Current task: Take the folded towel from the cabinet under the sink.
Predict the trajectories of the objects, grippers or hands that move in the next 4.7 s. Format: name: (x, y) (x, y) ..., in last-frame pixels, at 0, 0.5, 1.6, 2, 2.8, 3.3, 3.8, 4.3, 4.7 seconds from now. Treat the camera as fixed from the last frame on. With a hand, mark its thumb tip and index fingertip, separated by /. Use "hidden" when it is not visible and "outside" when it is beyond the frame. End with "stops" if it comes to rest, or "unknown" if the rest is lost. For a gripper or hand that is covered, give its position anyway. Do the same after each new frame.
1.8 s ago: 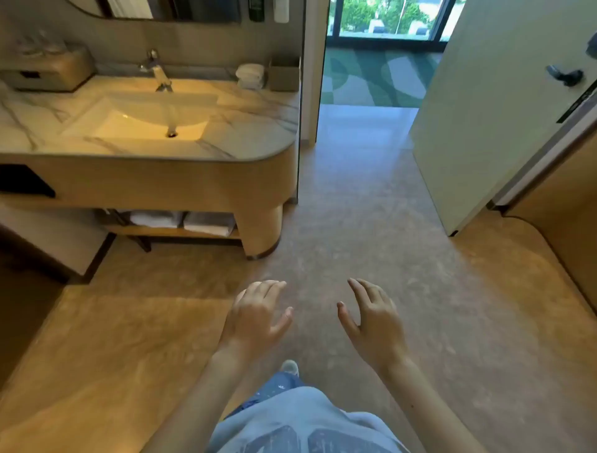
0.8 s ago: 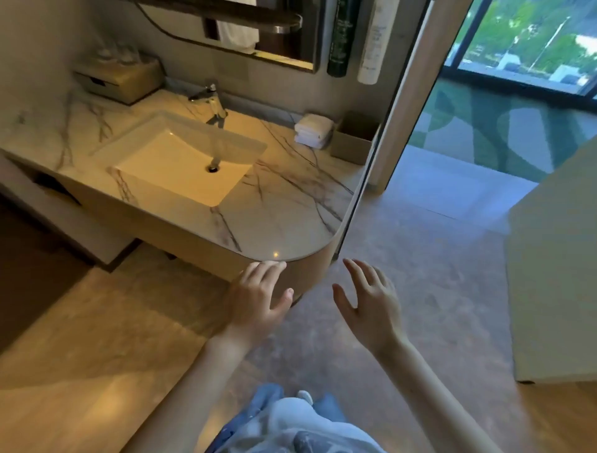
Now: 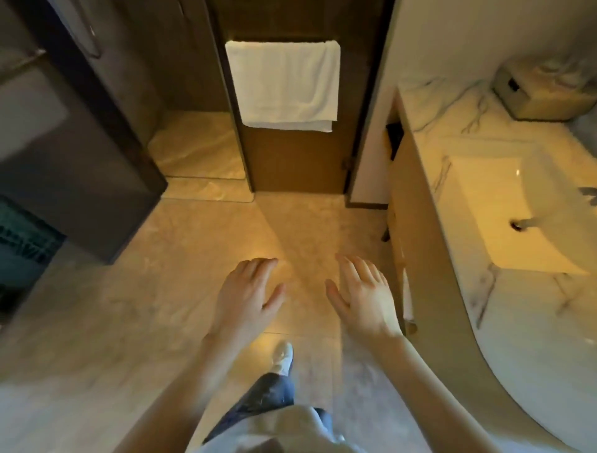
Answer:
white towel with small label: (408, 301) (408, 301) (408, 301) (408, 301) (408, 301) (408, 301) (416, 291) (400, 287) (388, 286)
left hand: (283, 284)/(275, 269) (294, 182)/(292, 175) (394, 169)/(407, 171) (378, 202)/(399, 199) (363, 289)/(371, 288) (389, 281)/(400, 280) (419, 281)/(430, 279) (402, 280)/(413, 276) (389, 279)/(398, 275)
right hand: (329, 281)/(338, 258) (327, 194)/(337, 184) (405, 192)/(421, 203) (391, 216)/(409, 231) (369, 299)/(379, 305) (391, 295)/(404, 298) (416, 302)/(431, 306) (402, 301)/(417, 304) (391, 303)/(403, 306)

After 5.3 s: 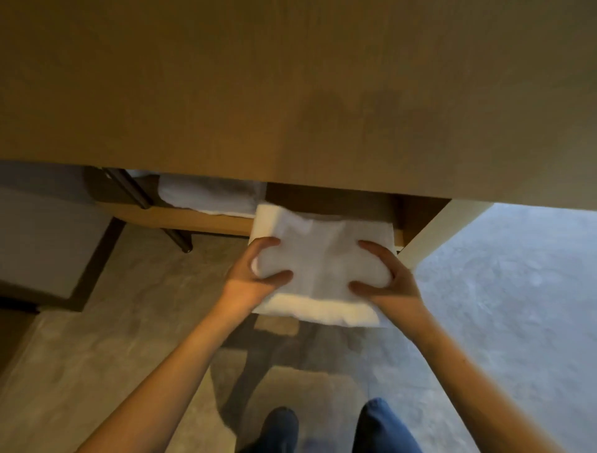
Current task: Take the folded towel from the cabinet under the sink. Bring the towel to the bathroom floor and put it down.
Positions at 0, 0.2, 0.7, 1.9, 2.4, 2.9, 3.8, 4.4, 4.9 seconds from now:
white towel with small label: (322, 268) (318, 300) hidden hidden hidden hidden hidden hidden hidden
left hand: (291, 272)/(282, 243) (271, 312)/(256, 270) unknown
right hand: (348, 282)/(361, 243) (361, 326)/(373, 265) unknown

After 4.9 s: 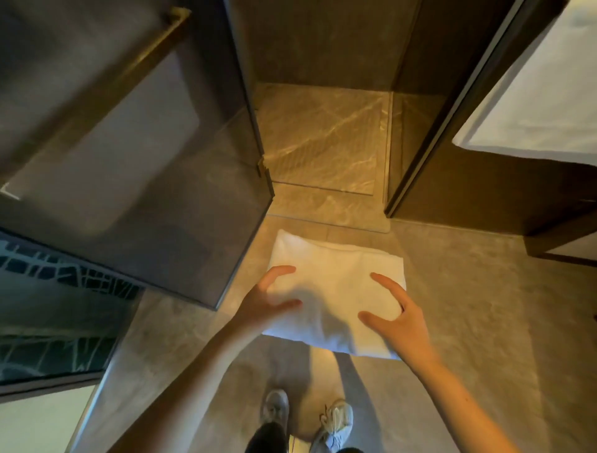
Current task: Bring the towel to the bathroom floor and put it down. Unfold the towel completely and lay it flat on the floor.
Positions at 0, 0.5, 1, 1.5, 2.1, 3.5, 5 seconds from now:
white towel with small label: (336, 296) (322, 292) (319, 292) (319, 292) (319, 292) (315, 299) (315, 319)
left hand: (300, 303)/(296, 270) (304, 296)/(305, 278) (307, 296)/(305, 282) (309, 295)/(307, 279) (311, 296)/(311, 281) (306, 287)/(307, 282) (310, 323)/(308, 304)
right hand: (361, 313)/(371, 276) (335, 301)/(341, 283) (329, 298)/(333, 284) (327, 296)/(334, 281) (319, 297)/(321, 284) (328, 296)/(329, 291) (315, 320)/(320, 305)

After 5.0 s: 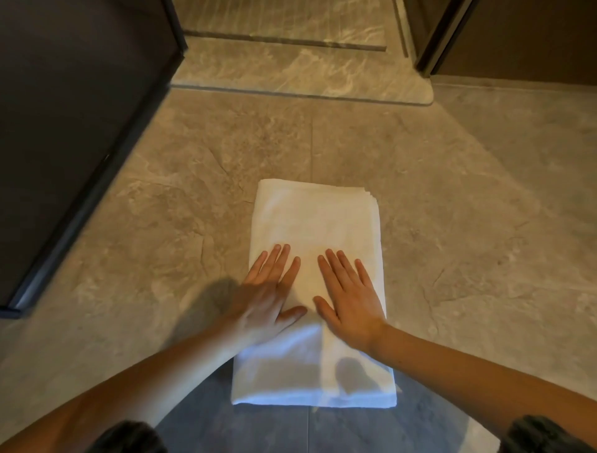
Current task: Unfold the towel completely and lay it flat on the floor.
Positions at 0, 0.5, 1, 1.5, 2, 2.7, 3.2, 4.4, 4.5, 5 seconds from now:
white towel with small label: (315, 291) (315, 292) (313, 293) (314, 295) (314, 293) (315, 294) (314, 293) (290, 288) (280, 286) (244, 269)
left hand: (304, 305)/(293, 260) (305, 305)/(293, 262) (352, 248)/(369, 242) (355, 245)/(385, 245) (357, 245)/(366, 235) (356, 237)/(358, 223) (350, 236)/(359, 224) (241, 203)/(256, 172) (213, 201)/(224, 168) (113, 216)/(134, 189)
right hand: (317, 294)/(323, 257) (324, 289)/(327, 254) (373, 295)/(391, 267) (360, 309)/(378, 285) (361, 314)/(377, 291) (364, 308)/(371, 308) (358, 312)/(373, 273) (228, 275)/(221, 247) (196, 276)/(194, 246) (85, 282)/(99, 261)

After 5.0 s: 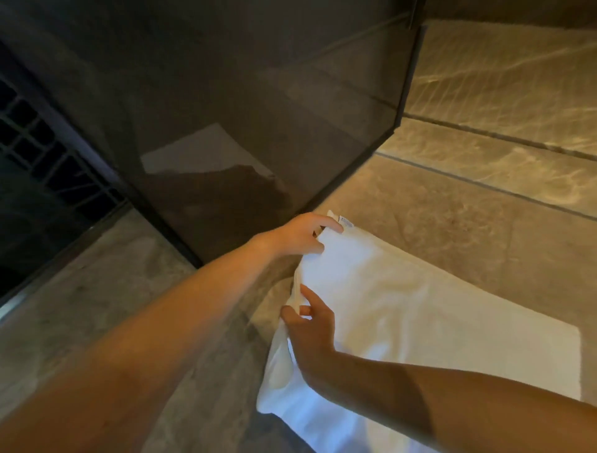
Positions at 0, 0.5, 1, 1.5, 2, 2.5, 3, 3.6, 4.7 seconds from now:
white towel with small label: (410, 350) (393, 341) (396, 337) (399, 341) (406, 367) (398, 367) (455, 359) (458, 360) (461, 360)
left hand: (317, 250)/(338, 233) (301, 261)/(321, 243) (324, 280)/(328, 254) (318, 291)/(320, 266) (384, 352)/(390, 316) (393, 383)/(400, 349) (460, 377)/(467, 341) (434, 397)/(440, 358) (399, 328)/(420, 304)
right hand: (286, 296)/(296, 282) (275, 313)/(284, 290) (314, 330)/(310, 303) (390, 334)/(395, 297) (446, 368)/(448, 323) (422, 416)/(435, 374) (502, 405)/(514, 361) (453, 412)/(464, 373) (500, 415)/(527, 385)

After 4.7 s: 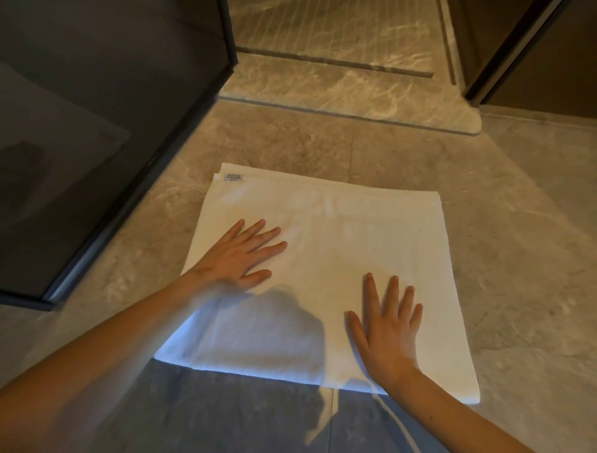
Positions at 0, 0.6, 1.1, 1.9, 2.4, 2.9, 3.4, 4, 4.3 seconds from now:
white towel with small label: (324, 278) (304, 275) (304, 271) (319, 262) (320, 267) (320, 267) (318, 273) (317, 268) (319, 256)
left hand: (268, 270)/(283, 241) (277, 296)/(270, 264) (270, 264)/(282, 238) (285, 266)/(285, 237) (275, 283)/(275, 252) (263, 287)/(259, 255) (226, 298)/(211, 265) (220, 306)/(205, 272) (222, 309)/(217, 279)
right hand: (353, 311)/(373, 278) (359, 269)/(354, 235) (339, 277)/(359, 244) (354, 272)/(355, 234) (333, 297)/(340, 261) (334, 297)/(341, 261) (332, 296)/(341, 261) (277, 208)/(272, 186) (236, 199)/(230, 193)

